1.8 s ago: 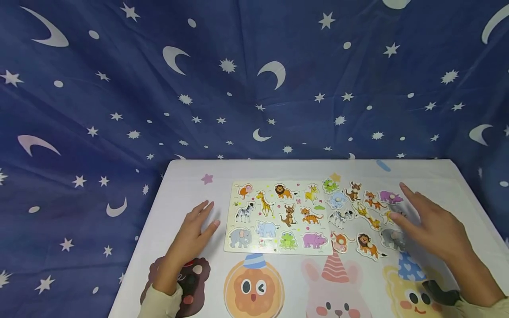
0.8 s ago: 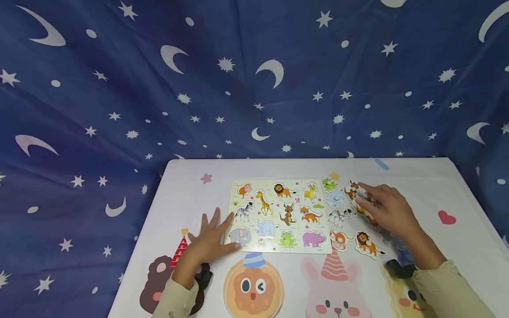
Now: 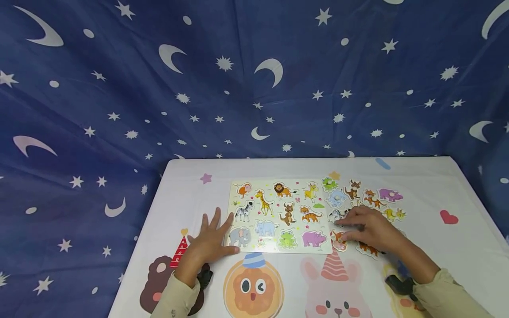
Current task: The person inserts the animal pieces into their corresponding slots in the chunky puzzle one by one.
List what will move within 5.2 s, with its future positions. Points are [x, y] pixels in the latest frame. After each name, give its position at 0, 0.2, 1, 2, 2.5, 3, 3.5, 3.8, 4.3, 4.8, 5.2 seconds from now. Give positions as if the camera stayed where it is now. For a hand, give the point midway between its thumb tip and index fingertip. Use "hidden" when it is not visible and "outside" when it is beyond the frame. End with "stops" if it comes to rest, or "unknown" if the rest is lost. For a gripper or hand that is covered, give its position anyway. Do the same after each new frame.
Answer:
orange monkey puzzle piece: [338, 239] [338, 239] [341, 241] [344, 239] [345, 235] [346, 234] [348, 233] [351, 231] [338, 223] [305, 205] [278, 196]
right hand: [338, 231] [336, 237] [338, 241] [342, 240] [345, 238] [347, 233] [348, 234] [352, 232] [339, 223] [304, 205] [278, 198]

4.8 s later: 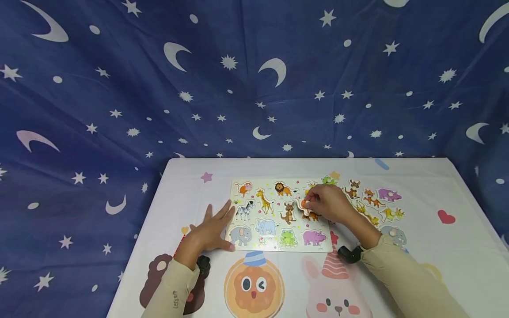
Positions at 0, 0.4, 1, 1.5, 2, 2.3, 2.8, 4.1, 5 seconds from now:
orange monkey puzzle piece: [305, 204] [279, 195] [254, 190] [243, 187] stops
right hand: [305, 204] [279, 197] [254, 189] [243, 187] [243, 189] [243, 189] [243, 189] [325, 181] [364, 205]

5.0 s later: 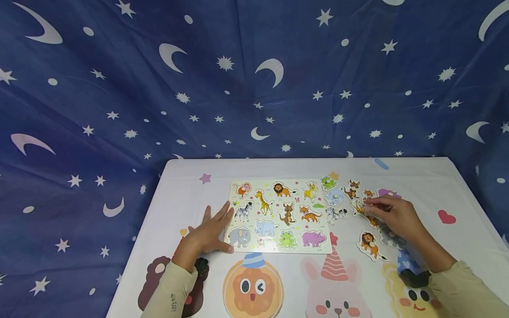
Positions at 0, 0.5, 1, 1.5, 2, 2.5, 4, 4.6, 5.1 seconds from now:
yellow giraffe puzzle piece: [367, 216] [366, 214] [363, 218] [357, 211] [361, 213] [351, 210] [275, 201] [264, 201] [263, 202]
right hand: [364, 206] [362, 213] [362, 216] [356, 211] [359, 211] [349, 208] [273, 200] [262, 200] [260, 199]

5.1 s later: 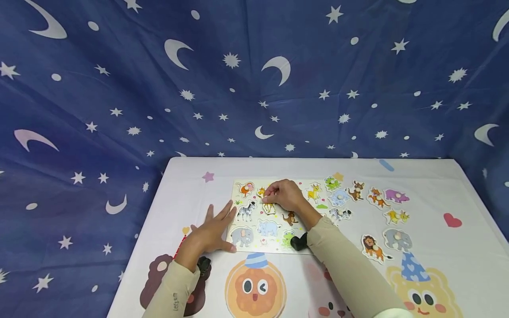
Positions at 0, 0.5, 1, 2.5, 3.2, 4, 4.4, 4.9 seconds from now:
right hand: [264, 199] [264, 200] [263, 201] [272, 195] [314, 190] [369, 205] [372, 228] [371, 247]

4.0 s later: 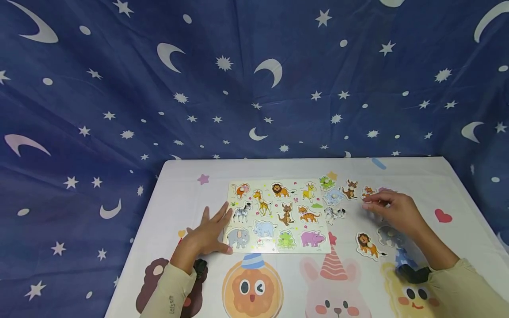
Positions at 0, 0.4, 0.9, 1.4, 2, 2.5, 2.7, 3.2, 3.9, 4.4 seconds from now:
orange lion puzzle piece: [367, 245] [367, 245] [366, 244] [366, 245] [364, 238] [342, 224] [332, 219] [308, 201] [287, 190] [279, 190]
right hand: [363, 203] [366, 225] [365, 244] [364, 246] [363, 239] [342, 226] [332, 220] [308, 203] [286, 192] [279, 190]

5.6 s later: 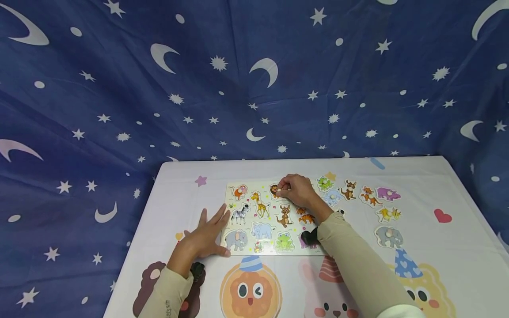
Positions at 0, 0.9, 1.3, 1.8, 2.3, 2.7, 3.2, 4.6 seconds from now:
yellow deer puzzle piece: [389, 214] [389, 214] [389, 214] [389, 214] [389, 214] [387, 214] [386, 214] [349, 199]
right hand: [277, 192] [293, 189] [322, 183] [363, 194] [389, 204] [390, 210] [387, 214] [349, 199]

